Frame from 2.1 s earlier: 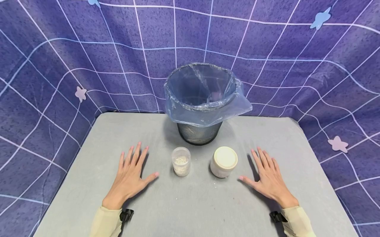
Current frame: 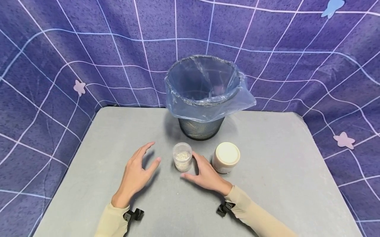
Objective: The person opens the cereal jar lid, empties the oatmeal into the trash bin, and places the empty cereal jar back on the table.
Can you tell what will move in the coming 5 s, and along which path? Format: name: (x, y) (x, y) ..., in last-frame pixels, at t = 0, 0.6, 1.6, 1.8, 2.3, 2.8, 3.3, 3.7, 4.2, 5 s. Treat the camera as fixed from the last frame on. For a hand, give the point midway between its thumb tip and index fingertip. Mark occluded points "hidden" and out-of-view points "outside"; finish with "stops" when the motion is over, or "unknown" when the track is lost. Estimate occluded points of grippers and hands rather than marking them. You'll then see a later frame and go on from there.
clear plastic oatmeal jar: (183, 159) (183, 158) (181, 162) (180, 163) (178, 167) (178, 167) (176, 169) stops
clear round jar lid: (182, 151) (182, 151) (174, 157) (171, 160) (167, 163) (165, 163) (163, 166) stops
right hand: (181, 162) (175, 159) (177, 164) (177, 166) (175, 170) (174, 170) (172, 172) stops

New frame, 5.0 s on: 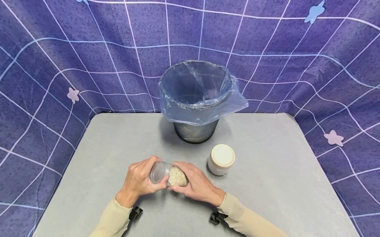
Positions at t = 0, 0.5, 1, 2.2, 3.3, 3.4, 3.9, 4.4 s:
right hand: (167, 176) (167, 175) (168, 174) (164, 182) (165, 176) (166, 176) (167, 174) (167, 186)

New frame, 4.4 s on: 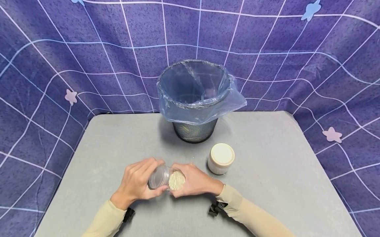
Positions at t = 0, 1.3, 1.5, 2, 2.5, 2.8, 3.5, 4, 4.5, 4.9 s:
clear plastic oatmeal jar: (171, 179) (169, 179) (168, 176) (168, 167) (169, 167) (170, 170) (171, 182) (170, 182) (169, 175) (170, 174)
clear round jar lid: (157, 177) (156, 176) (155, 173) (155, 164) (157, 164) (158, 166) (157, 179) (157, 179) (156, 172) (157, 170)
left hand: (161, 174) (159, 174) (158, 171) (156, 161) (158, 160) (161, 164) (163, 178) (160, 178) (158, 170) (160, 167)
right hand: (167, 186) (165, 185) (164, 181) (164, 171) (165, 170) (166, 175) (164, 191) (163, 191) (165, 183) (165, 182)

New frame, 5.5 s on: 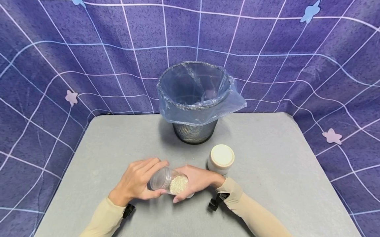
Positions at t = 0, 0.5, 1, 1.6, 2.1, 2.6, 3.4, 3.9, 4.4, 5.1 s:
clear plastic oatmeal jar: (173, 182) (172, 182) (171, 177) (170, 173) (169, 172) (170, 170) (172, 175) (171, 174) (170, 173) (178, 171)
clear round jar lid: (159, 178) (158, 179) (157, 173) (157, 170) (156, 169) (157, 167) (159, 172) (156, 172) (156, 170) (151, 163)
left hand: (163, 176) (162, 177) (160, 169) (158, 166) (156, 165) (159, 163) (163, 171) (159, 169) (157, 167) (150, 158)
right hand: (168, 193) (167, 192) (167, 185) (165, 179) (164, 176) (165, 174) (166, 182) (164, 182) (164, 180) (170, 177)

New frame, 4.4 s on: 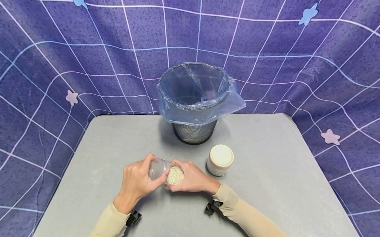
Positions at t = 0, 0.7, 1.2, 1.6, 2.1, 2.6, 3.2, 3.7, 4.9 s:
clear plastic oatmeal jar: (170, 173) (178, 171) (178, 171) (178, 170) (178, 171) (177, 171) (179, 169) (194, 156) (219, 72)
clear round jar lid: (156, 169) (151, 162) (153, 165) (154, 168) (155, 170) stops
left hand: (157, 166) (150, 158) (151, 161) (152, 166) (151, 171) (152, 171) (148, 156) (148, 97) (160, 84)
right hand: (164, 180) (170, 177) (171, 176) (171, 177) (171, 177) (169, 178) (168, 177) (183, 166) (214, 80)

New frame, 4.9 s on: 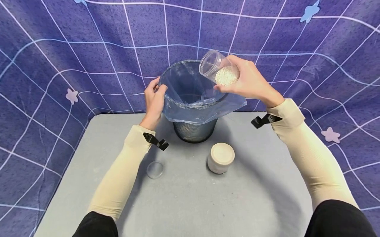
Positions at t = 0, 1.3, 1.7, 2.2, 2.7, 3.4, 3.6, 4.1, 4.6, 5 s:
clear plastic oatmeal jar: (220, 70) (211, 67) (210, 69) (211, 71) stops

